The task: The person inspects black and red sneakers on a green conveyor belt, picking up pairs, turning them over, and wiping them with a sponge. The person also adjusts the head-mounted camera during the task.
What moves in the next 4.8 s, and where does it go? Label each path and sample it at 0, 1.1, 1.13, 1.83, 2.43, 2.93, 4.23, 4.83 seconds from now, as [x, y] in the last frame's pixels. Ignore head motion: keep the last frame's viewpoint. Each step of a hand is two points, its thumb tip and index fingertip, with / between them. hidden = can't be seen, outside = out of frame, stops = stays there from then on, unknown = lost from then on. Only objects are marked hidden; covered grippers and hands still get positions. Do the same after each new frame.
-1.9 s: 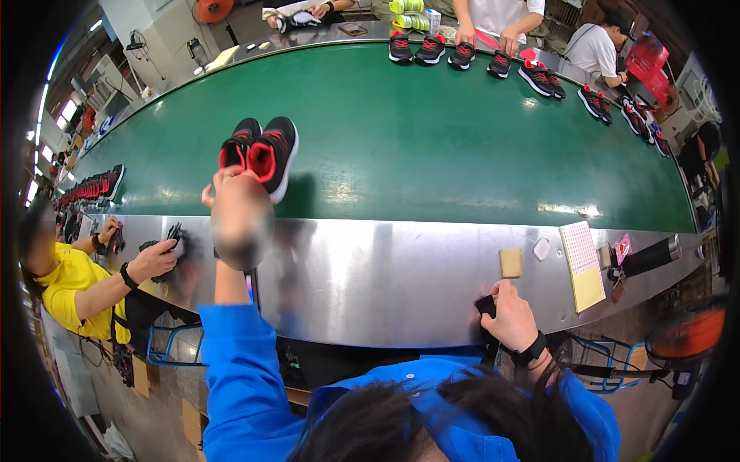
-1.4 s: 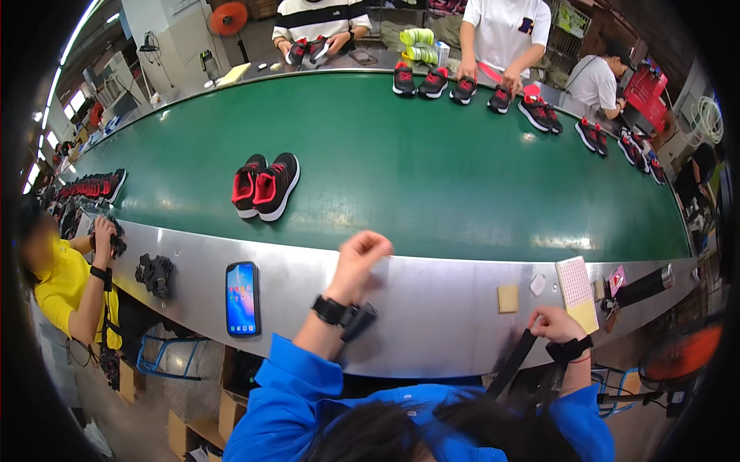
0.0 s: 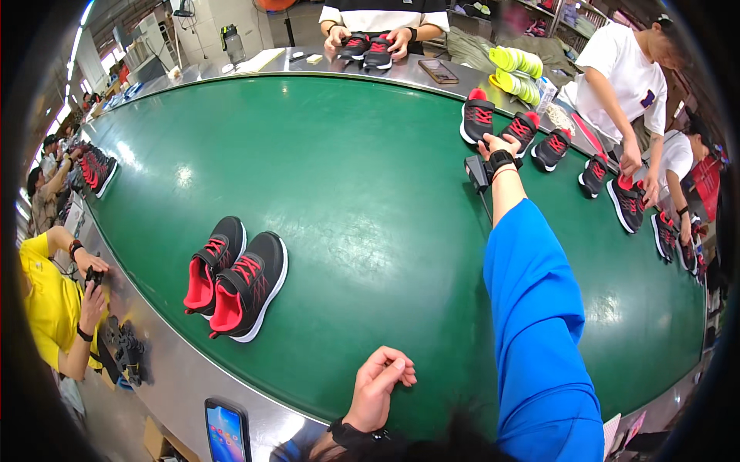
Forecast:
black and red sneaker: [476, 119] [420, 345] [420, 346] [466, 348] [467, 353] [396, 337] [262, 351] [262, 351]
black and red sneaker: [519, 132] [470, 321] [474, 319] [489, 305] [504, 302] [502, 309] [470, 366] [477, 346]
left hand: [400, 359]/[406, 362] [397, 329]/[405, 318] [392, 329]/[406, 322] [413, 356]/[388, 297] [417, 355]/[383, 309] [357, 333]/[335, 308] [411, 350]/[432, 339] [423, 351]/[414, 327]
right hand: [482, 134]/[505, 135] [484, 342]/[477, 334] [490, 338]/[478, 332] [490, 351]/[518, 307] [494, 345]/[531, 311] [503, 353]/[537, 318] [505, 376]/[521, 344] [510, 372]/[529, 341]

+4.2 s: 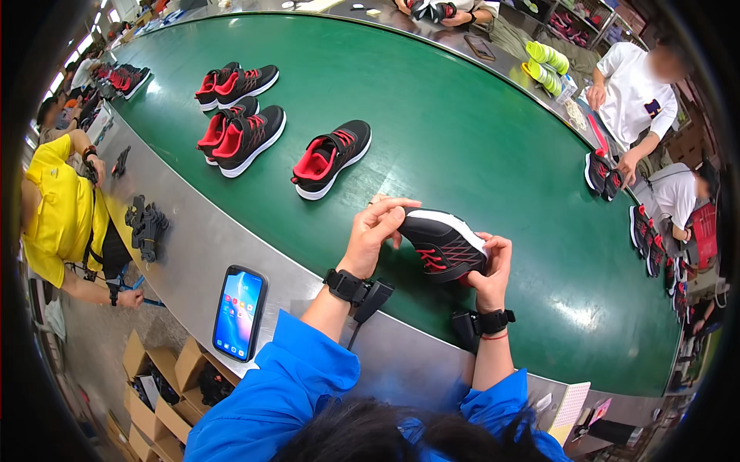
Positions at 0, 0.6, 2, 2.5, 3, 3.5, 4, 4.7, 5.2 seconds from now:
black and red sneaker: [443, 244] [451, 235] [454, 241] [456, 244] [455, 242] [460, 239] [454, 248] [439, 258] [438, 252]
left hand: [398, 205]/[415, 205] [407, 213]/[403, 191] [398, 211]/[403, 204] [400, 216]/[406, 210] [398, 216]/[399, 211] [399, 217]/[400, 216] [411, 224]/[413, 217] [413, 248]/[408, 247] [415, 246]/[411, 241]
right hand: [471, 272]/[489, 243] [477, 269]/[496, 244] [478, 275]/[496, 249] [481, 276]/[499, 250] [480, 275]/[500, 251] [484, 276]/[505, 250] [492, 286]/[504, 253] stops

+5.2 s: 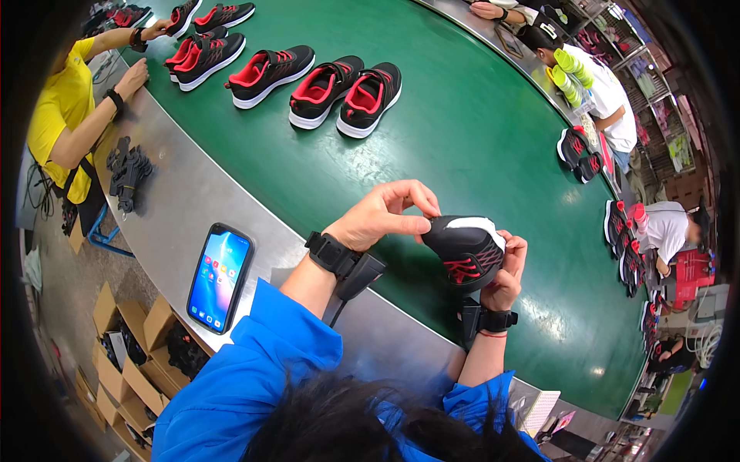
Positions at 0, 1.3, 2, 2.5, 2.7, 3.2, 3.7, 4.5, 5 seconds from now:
black and red sneaker: [465, 251] [489, 210] [326, 106] [326, 106] [326, 106] [326, 106] [229, 81] [237, 80] [237, 80]
pair of black and red sneakers: [346, 95] [346, 95] [346, 95] [280, 64] [268, 45] [398, 126] [288, 97] [286, 103] [286, 103]
black and red sneaker: hidden [550, 120] [550, 120] [550, 120] [550, 120] [550, 120] [550, 120] [550, 120] [510, 155]
black and red sneaker: hidden [572, 142] [572, 142] [572, 142] [572, 142] [572, 142] [572, 142] [573, 134] [493, 201]
left hand: [429, 226]/[424, 218] [428, 225]/[423, 212] [397, 238]/[407, 230] [394, 179]/[377, 151] [381, 169]/[376, 155] [428, 231]/[419, 247] [403, 210]/[407, 206] [399, 213]/[395, 229] [390, 192]/[389, 192]
right hand: [494, 276]/[510, 243] [499, 249]/[496, 227] [384, 143]/[405, 142] [280, 108]/[290, 86] [286, 61]/[306, 60] [378, 164]/[399, 148] [262, 137]/[274, 119] [542, 130]/[557, 138] [514, 219]/[516, 190]

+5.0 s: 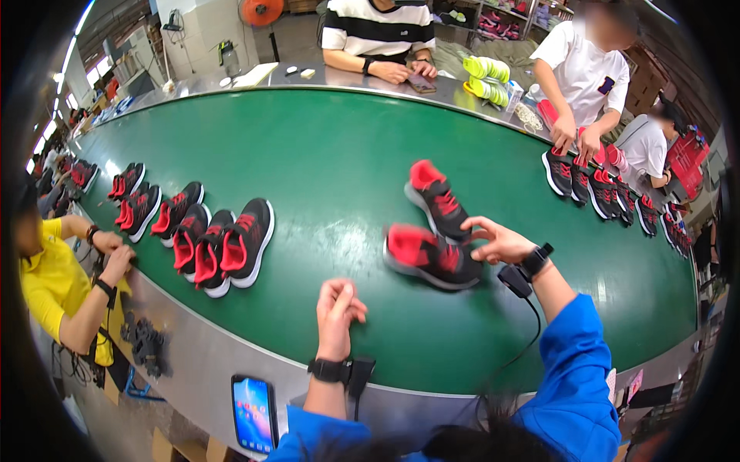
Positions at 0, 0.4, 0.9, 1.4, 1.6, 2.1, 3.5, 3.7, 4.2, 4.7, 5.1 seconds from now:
black and red sneaker: [437, 200] [407, 251] [407, 251] [417, 262] [411, 258] [427, 257] [442, 260] [435, 260] [423, 279] [364, 242] [252, 258]
black and red sneaker: [431, 256] [421, 330] [461, 307] [451, 282] [456, 275] [477, 264] [474, 248] [468, 250] [462, 277] [412, 234] [302, 253]
left hand: [347, 285]/[348, 284] [364, 277]/[343, 250] [367, 271]/[347, 247] [408, 284]/[392, 270] [393, 288]/[389, 270] [413, 308]/[413, 270] [430, 306]/[419, 269] [429, 301]/[413, 268] [395, 293]/[392, 288] [377, 294]/[375, 292] [367, 302]/[376, 292]
right hand: [475, 249]/[466, 220] [452, 346]/[460, 318] [473, 312]/[470, 299] [455, 293]/[467, 273] [465, 288]/[460, 276] [483, 290]/[465, 275] [505, 287]/[493, 261] [502, 287]/[487, 267] [462, 309]/[469, 288] [367, 281]/[384, 255] [338, 313]/[326, 264]

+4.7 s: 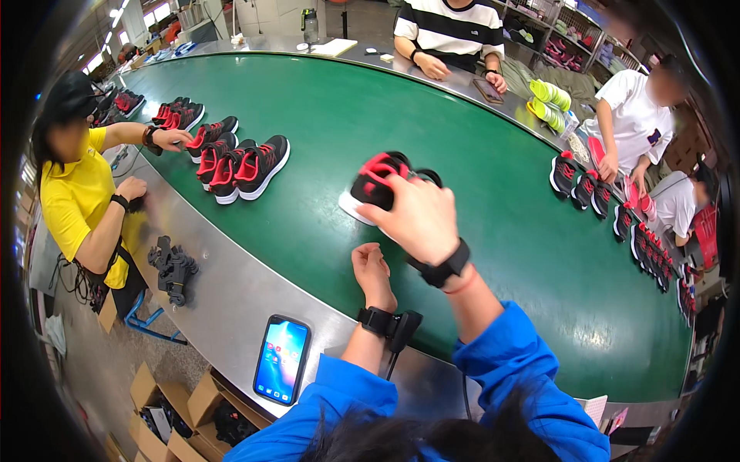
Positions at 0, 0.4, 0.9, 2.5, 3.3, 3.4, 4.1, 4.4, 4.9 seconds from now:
black and red sneaker: [375, 187] [267, 182] stops
black and red sneaker: [421, 191] [313, 188] stops
left hand: [375, 247]/[374, 244] [365, 251]/[376, 244] [389, 250]/[393, 255] [421, 259]/[425, 266] [405, 236]/[406, 243] [405, 237]/[406, 244] [392, 222]/[392, 227] [383, 222]/[387, 227] [498, 315]/[498, 321]
right hand: [365, 213]/[387, 194] [329, 234]/[333, 191] [562, 191]/[577, 195] [491, 312]/[486, 305] [536, 454]/[559, 453] [534, 451]/[559, 453] [537, 447]/[561, 449] [531, 449]/[559, 447] [557, 424]/[572, 418]

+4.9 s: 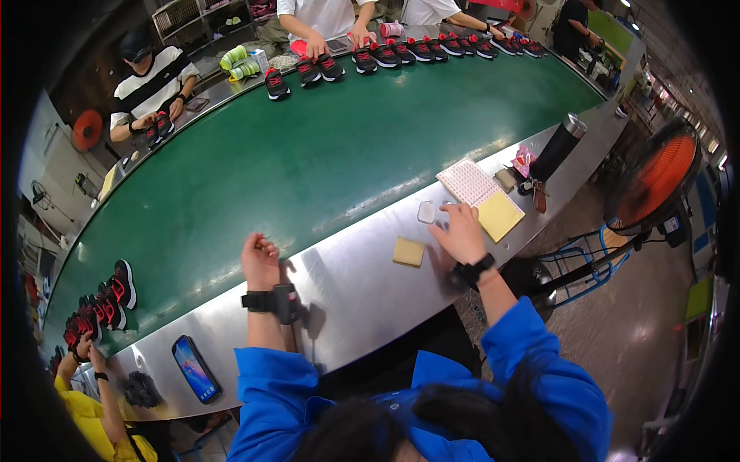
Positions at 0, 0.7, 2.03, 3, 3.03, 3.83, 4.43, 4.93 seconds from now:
small white pad: [427, 211] [437, 230] [433, 220] stops
left hand: [253, 232]/[258, 235] [270, 231]/[276, 230] [243, 232]/[257, 208] [229, 238]/[240, 211] [230, 238]/[240, 212] unknown
right hand: [432, 233]/[444, 213] [442, 222]/[451, 216] [314, 186]/[313, 184] [300, 242]/[300, 248] [300, 231]/[300, 235] [306, 260]/[302, 251] stops

